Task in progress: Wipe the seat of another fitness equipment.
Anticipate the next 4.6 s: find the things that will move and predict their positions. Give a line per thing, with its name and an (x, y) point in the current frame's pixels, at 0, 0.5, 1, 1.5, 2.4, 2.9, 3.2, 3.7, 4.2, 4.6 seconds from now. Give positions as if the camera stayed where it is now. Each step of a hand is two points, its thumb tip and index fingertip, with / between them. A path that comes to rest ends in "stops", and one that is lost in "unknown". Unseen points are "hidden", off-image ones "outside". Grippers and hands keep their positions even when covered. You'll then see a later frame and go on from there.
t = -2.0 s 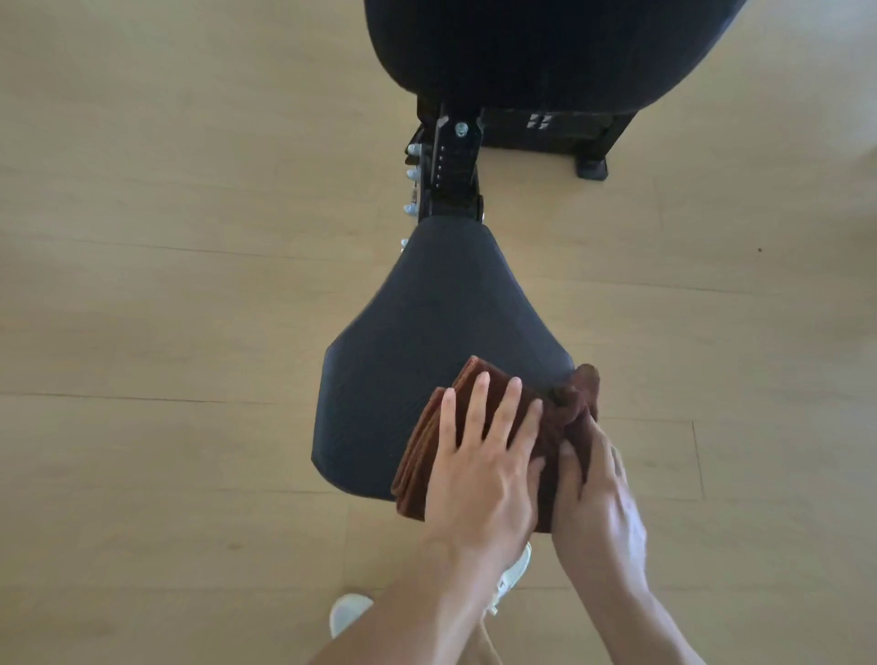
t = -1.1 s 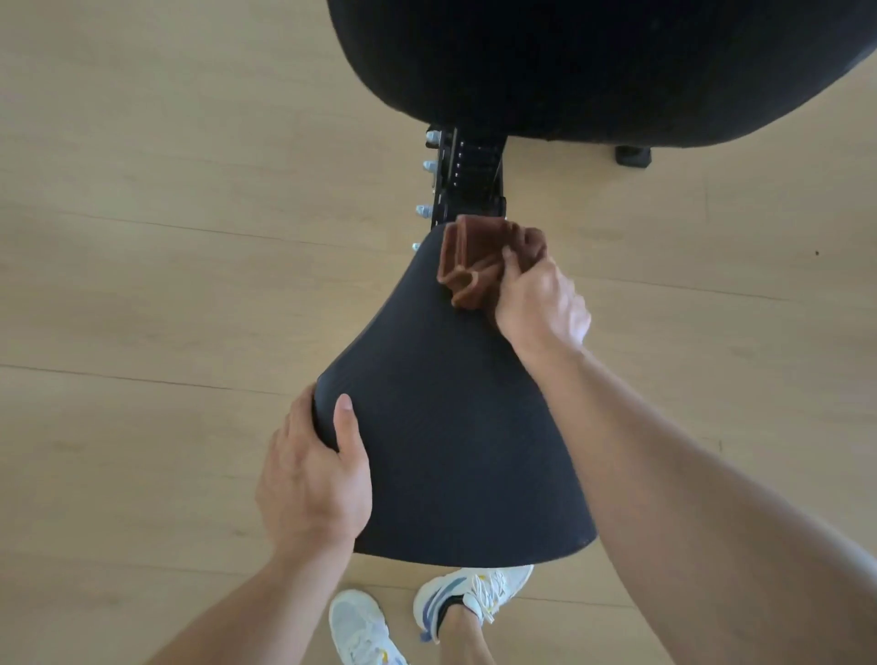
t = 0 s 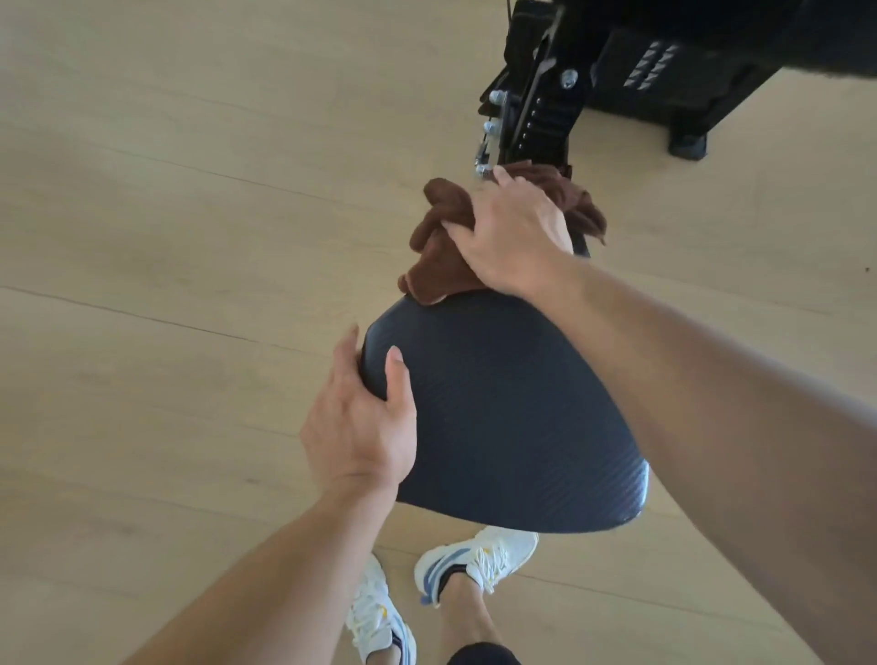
brown towel: (480, 230) (392, 331) (558, 463) (574, 381) (570, 312) (436, 244) (351, 367) (540, 477) (553, 396) (570, 384)
left hand: (390, 349)/(353, 321) (259, 433)/(245, 432) (384, 341)/(344, 312) (426, 337)/(372, 310) (425, 337)/(375, 315) (354, 336)/(343, 319) (223, 492)/(238, 484) (365, 352)/(351, 343) (416, 360)/(373, 313) (413, 362)/(373, 314)
right hand: (448, 211)/(469, 198) (351, 352)/(345, 337) (558, 545)/(550, 457) (614, 369)/(645, 355) (598, 315)/(615, 293) (407, 251)/(426, 261) (292, 417)/(311, 417) (518, 542)/(542, 450) (591, 394)/(641, 357) (603, 371)/(636, 356)

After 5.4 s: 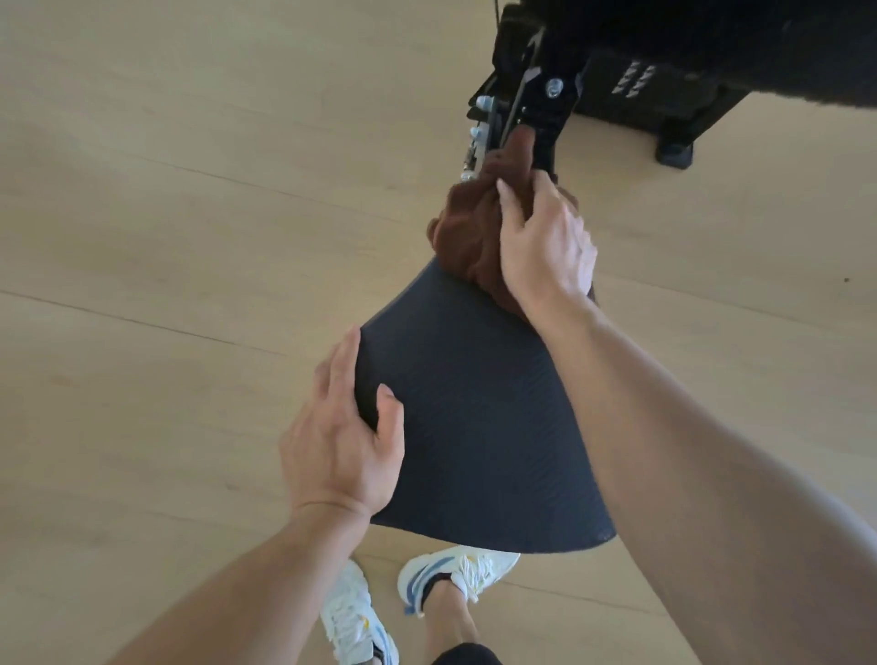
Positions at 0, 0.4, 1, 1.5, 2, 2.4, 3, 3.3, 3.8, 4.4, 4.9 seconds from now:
brown towel: (488, 230) (440, 266) (384, 374) (482, 505) (557, 431) (531, 303) (455, 281) (408, 388) (550, 483) (554, 390) (482, 261)
left hand: (386, 387)/(355, 329) (347, 378)/(289, 335) (216, 470)/(193, 441) (342, 388)/(315, 332) (397, 341)/(350, 321) (399, 340)/(356, 322) (288, 339)/(255, 317) (193, 439)/(178, 412) (394, 339)/(364, 291) (414, 352)/(370, 308) (406, 349)/(352, 294)
right hand: (508, 179)/(513, 190) (313, 289)/(353, 300) (291, 448)/(309, 408) (459, 585)/(452, 489) (581, 409)/(621, 356) (583, 244)/(574, 256) (335, 282)/(380, 298) (298, 466)/(294, 444) (534, 508)/(553, 441) (603, 291)/(590, 317) (416, 210)/(440, 227)

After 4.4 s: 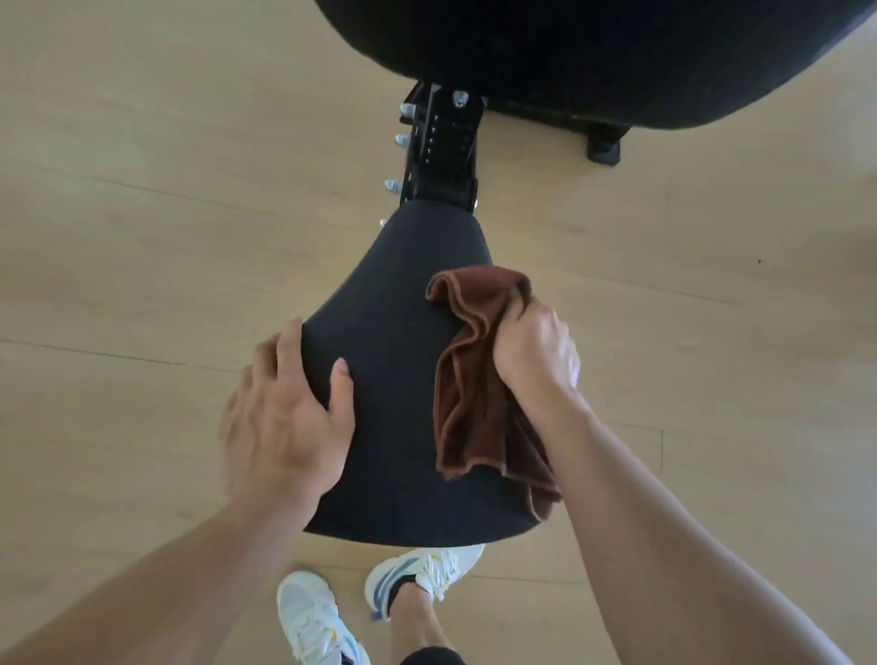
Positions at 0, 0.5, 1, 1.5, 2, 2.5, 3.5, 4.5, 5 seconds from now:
brown towel: (486, 387) (409, 267) (343, 344) (489, 462) (467, 416) (408, 289) hidden hidden hidden
left hand: (339, 362)/(294, 321) (330, 360)/(273, 309) (171, 497)/(135, 482) (320, 365)/(265, 309) (346, 370)/(290, 321) (215, 366)/(175, 336) unknown
right hand: (522, 290)/(516, 314) (336, 220)/(367, 236) (216, 426)/(233, 421) (449, 498)/(469, 430) (518, 317)/(523, 315) (309, 254)/(336, 271) unknown

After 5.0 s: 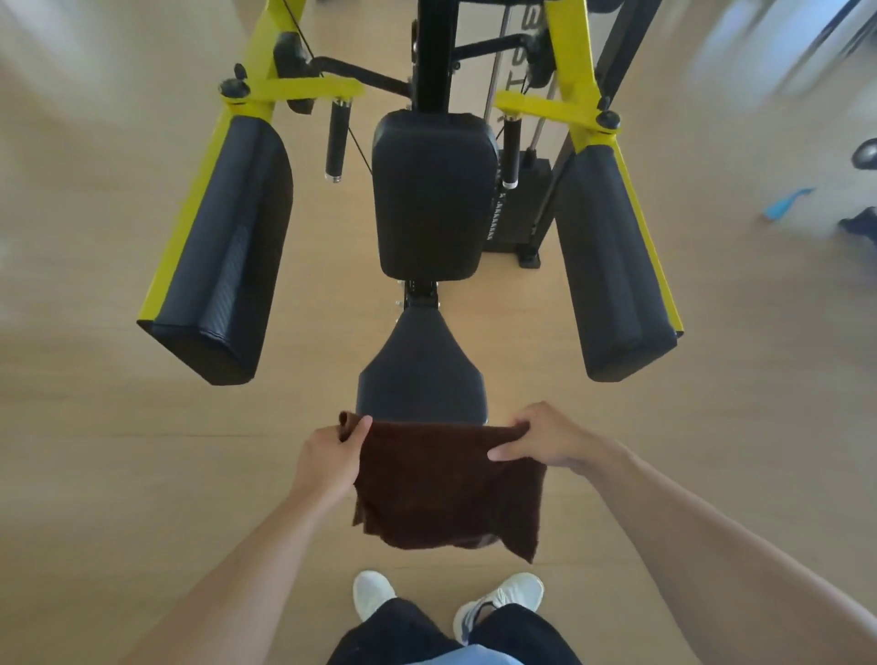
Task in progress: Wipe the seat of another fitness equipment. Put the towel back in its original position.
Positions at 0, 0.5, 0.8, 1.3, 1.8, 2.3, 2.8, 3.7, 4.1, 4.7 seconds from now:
brown towel: (445, 483) (426, 336) (417, 392) (410, 372) (423, 322) (404, 406) (434, 357) (365, 445) (559, 443) outside
left hand: (368, 413)/(362, 456) (358, 354)/(363, 366) (357, 396)/(361, 405) (394, 393)/(379, 372) (422, 331)/(420, 312) (393, 426)/(403, 407) (451, 377)/(450, 352) (349, 416)/(366, 426) (539, 477)/(540, 431) outside
right hand: (487, 457)/(508, 454) (477, 378)/(483, 373) (463, 392)/(465, 385) (413, 380)/(426, 356) (440, 326)/(445, 321) (419, 427)/(417, 410) (467, 369)/(463, 355) (385, 416)/(376, 415) (581, 493)/(584, 429) outside

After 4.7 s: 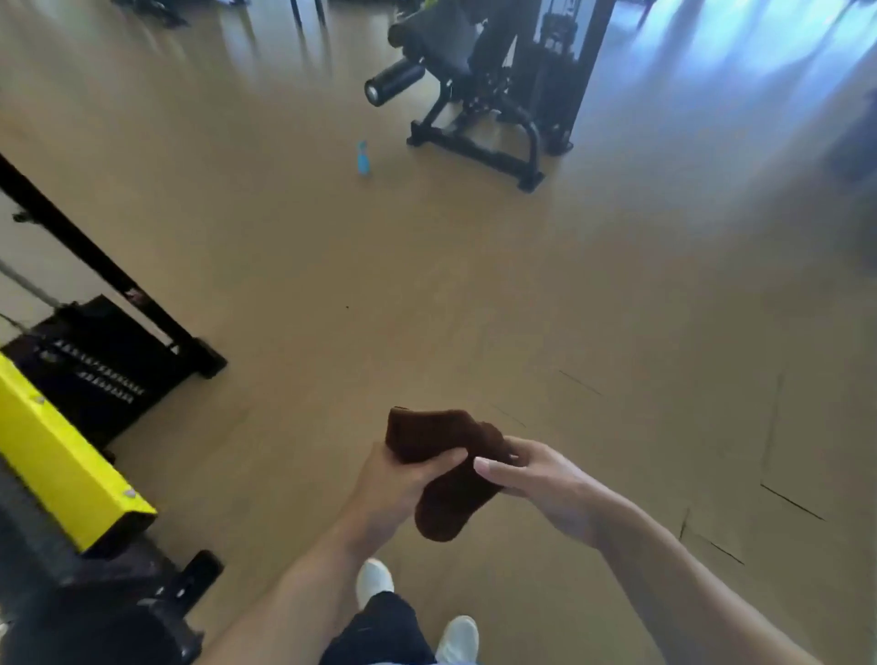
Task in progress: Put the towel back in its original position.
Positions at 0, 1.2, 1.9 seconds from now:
brown towel: (445, 463) (586, 114) (589, 35)
left hand: (464, 456)/(460, 432) (578, 116)/(576, 110) (588, 59)/(587, 55)
right hand: (471, 470)/(465, 451) (588, 117)/(582, 107) (591, 13)/(598, 20)

